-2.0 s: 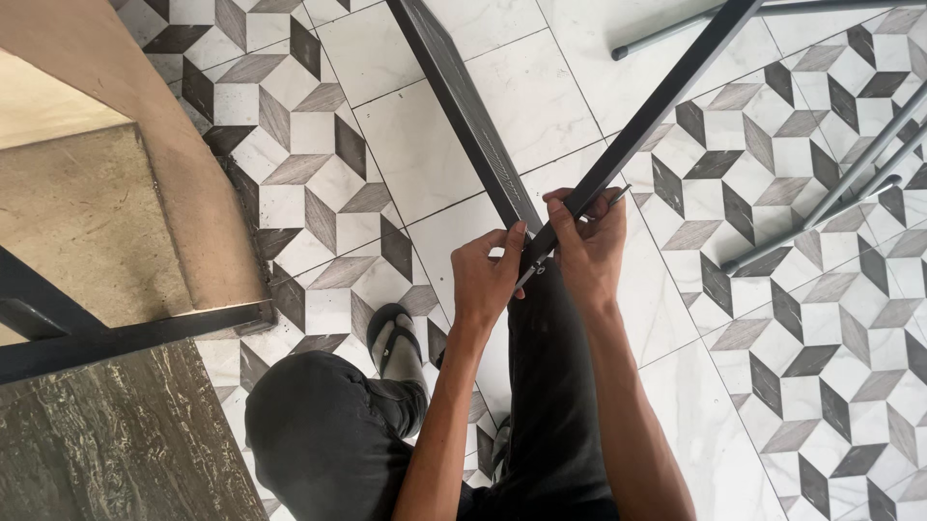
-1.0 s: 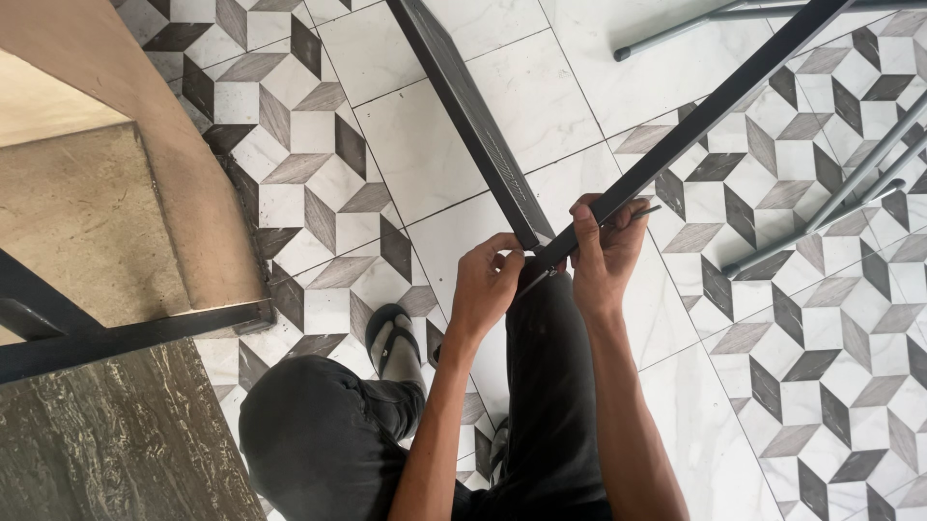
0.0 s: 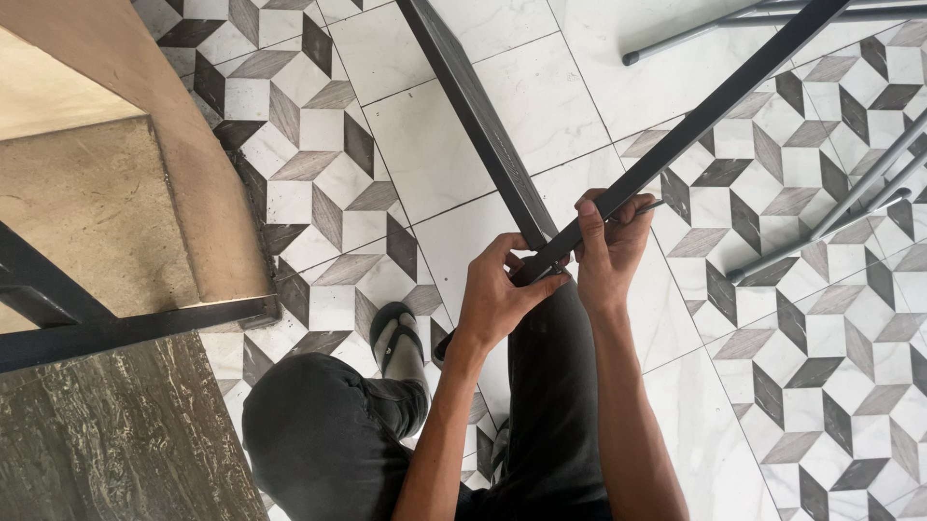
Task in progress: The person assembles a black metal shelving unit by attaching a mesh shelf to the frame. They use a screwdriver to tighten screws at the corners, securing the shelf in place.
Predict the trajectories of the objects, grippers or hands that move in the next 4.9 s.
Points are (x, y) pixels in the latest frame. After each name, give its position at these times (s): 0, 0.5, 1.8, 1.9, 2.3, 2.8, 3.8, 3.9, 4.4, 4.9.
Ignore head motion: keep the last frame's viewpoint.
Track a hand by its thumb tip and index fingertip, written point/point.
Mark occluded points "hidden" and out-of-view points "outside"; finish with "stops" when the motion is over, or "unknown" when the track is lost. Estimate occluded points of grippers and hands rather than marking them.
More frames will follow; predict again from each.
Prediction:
small metal hex key: (650, 205) (651, 204) (640, 225) (640, 224) (638, 229) (606, 246) (549, 275) stops
left hand: (566, 278)/(545, 251) (563, 282)/(539, 251) (557, 279)/(528, 249) (556, 279)/(527, 248) (561, 276)/(531, 244) (551, 276)/(532, 249) (544, 267)/(528, 250) (543, 266)/(527, 250) (542, 259)/(530, 251) (536, 254)/(525, 251)
right hand: (588, 203)/(617, 214) (583, 208)/(615, 215) (579, 222)/(612, 234) (579, 222)/(613, 233) (580, 221)/(613, 235) (618, 236)/(599, 231) (554, 286)/(560, 284) (552, 287)/(562, 286) (566, 271)/(552, 291) (552, 287)/(565, 291)

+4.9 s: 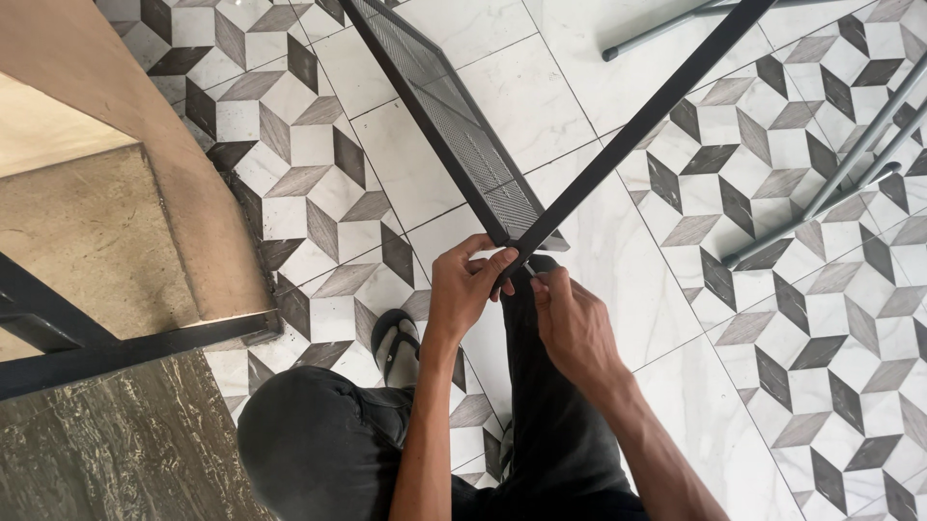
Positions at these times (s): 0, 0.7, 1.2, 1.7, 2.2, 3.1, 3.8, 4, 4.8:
left hand: (517, 251)/(508, 249) (502, 245)/(511, 248) (503, 242)/(510, 246) (493, 237)/(505, 253) (492, 238)/(503, 249) (501, 248)/(508, 246) (502, 246)/(508, 245) (503, 246)/(507, 242) (484, 232)/(494, 255)
right hand: (533, 282)/(547, 284) (529, 276)/(542, 284) (529, 274)/(534, 286) (535, 262)/(519, 286) (533, 254)/(521, 278) (531, 271)/(537, 266) (531, 253)/(529, 255) (520, 251)/(522, 244) (515, 260)/(505, 259)

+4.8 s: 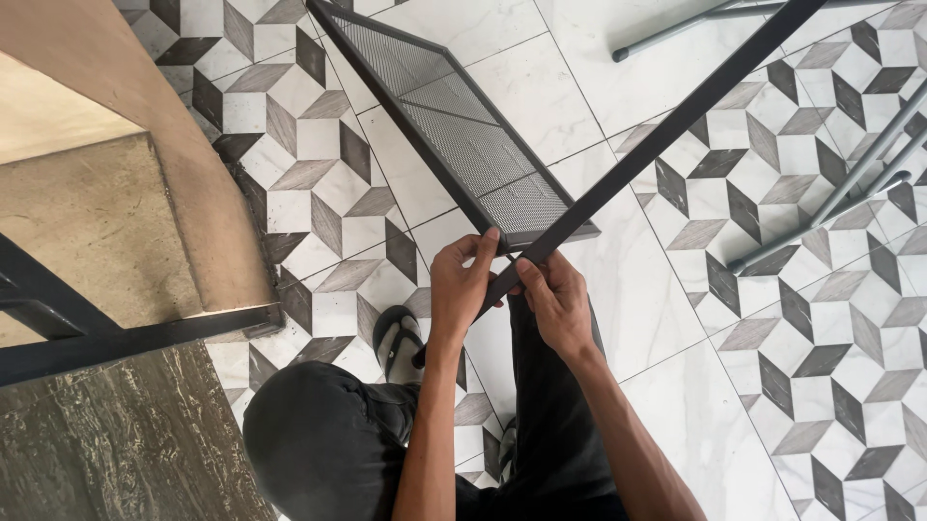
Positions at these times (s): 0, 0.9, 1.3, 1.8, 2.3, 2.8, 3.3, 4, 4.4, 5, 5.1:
black metal side frame: (669, 130) (661, 129) (655, 124) (645, 126) stops
right hand: (525, 260)/(515, 258) (516, 255)/(511, 250) (526, 250)/(514, 243) (530, 263)/(533, 258) (534, 275)/(534, 269) (519, 276)/(525, 280) (522, 281)/(526, 274) (521, 265)/(518, 272) (520, 276)/(531, 282) (534, 263)/(516, 283) (535, 266)/(518, 285)

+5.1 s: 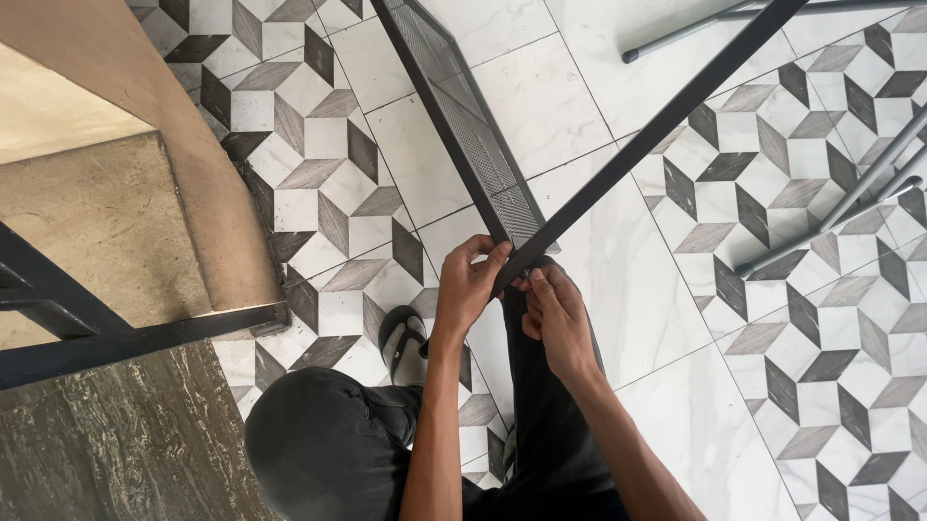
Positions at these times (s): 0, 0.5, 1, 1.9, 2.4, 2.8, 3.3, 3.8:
black mesh shelf: (462, 122) (466, 124) (459, 124) (460, 125) (472, 125) (477, 137) stops
black metal side frame: (658, 129) (640, 134) (634, 132) (677, 135) (682, 139) (688, 144) (667, 151) (673, 160)
small metal hex key: (532, 275) (533, 274) hidden hidden (571, 265) (576, 276) (566, 288) (557, 299)
left hand: (510, 243)/(509, 255) (517, 249)/(515, 253) (505, 240)/(511, 254) (506, 242)/(507, 252) (522, 215)/(516, 249) (518, 224)/(526, 257) (526, 239)/(534, 266) (527, 241)/(533, 266)
right hand: (541, 270)/(523, 289) (537, 276)/(537, 276) (524, 264)/(520, 251) (534, 256)/(533, 257) (546, 255)/(545, 256) (551, 264)/(551, 263) (551, 274)/(553, 278) (573, 299)/(574, 287)

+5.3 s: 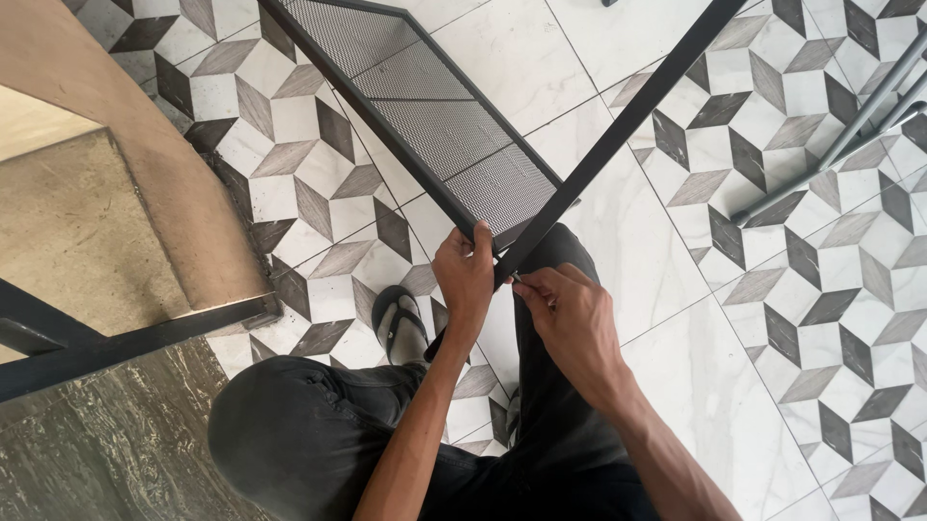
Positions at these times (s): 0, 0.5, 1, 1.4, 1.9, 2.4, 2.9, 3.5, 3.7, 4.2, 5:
black mesh shelf: (423, 113) (417, 116) (416, 116) (414, 115) (415, 114) (417, 115) (413, 113) (413, 115) (412, 112) (413, 112) (402, 110)
black metal side frame: (623, 127) (624, 128) (625, 124) (630, 120) (633, 120) (635, 117) (627, 120) (626, 121) (626, 120) (634, 115) (640, 110)
right hand: (520, 287)/(526, 281) (520, 279)/(513, 289) (510, 286)/(518, 284) (516, 284)/(523, 287) (511, 287)/(529, 301) (512, 285)/(524, 294) (527, 260)/(512, 294) (506, 276)/(527, 281) (513, 266)/(518, 281) (523, 270)/(516, 288) (528, 257)/(524, 285)

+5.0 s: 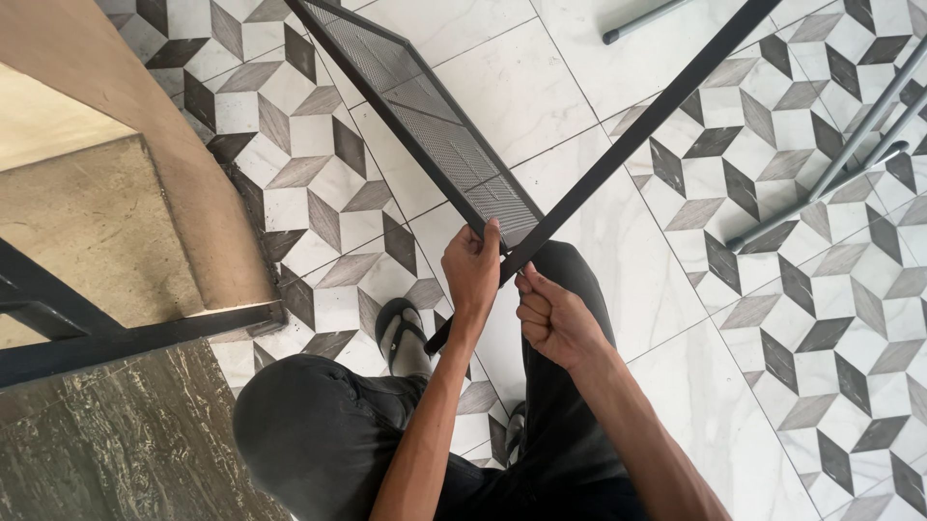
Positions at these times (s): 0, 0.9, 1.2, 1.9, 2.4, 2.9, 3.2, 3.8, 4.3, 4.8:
black mesh shelf: (422, 122) (417, 127) (424, 138) (430, 139) (435, 143) (433, 141) (434, 139) (433, 136) (431, 136) (427, 129)
black metal side frame: (642, 127) (621, 135) (615, 137) (606, 141) (606, 144) (604, 144) (605, 140) (610, 138) (606, 133) (571, 122)
small metal hex key: (523, 271) (596, 190) (625, 157) (607, 174) (521, 294) (522, 284) (521, 282) (519, 279) (507, 289) (516, 281)
left hand: (495, 219)/(496, 254) (486, 227)/(489, 259) (475, 235)/(455, 225) (460, 240)/(439, 222) (465, 234)/(442, 218) (465, 235)/(443, 217) (465, 233)/(441, 216) (470, 233)/(449, 216) (472, 233)/(448, 216) (459, 218)/(448, 207)
right hand: (535, 263)/(530, 289) (565, 261)/(559, 298) (587, 172)/(596, 181) (599, 193)/(585, 201) (512, 298)/(507, 294) (509, 291)/(507, 289) (507, 288)/(507, 287) (524, 277)/(509, 284) (507, 289)/(511, 279) (527, 294)/(529, 287)

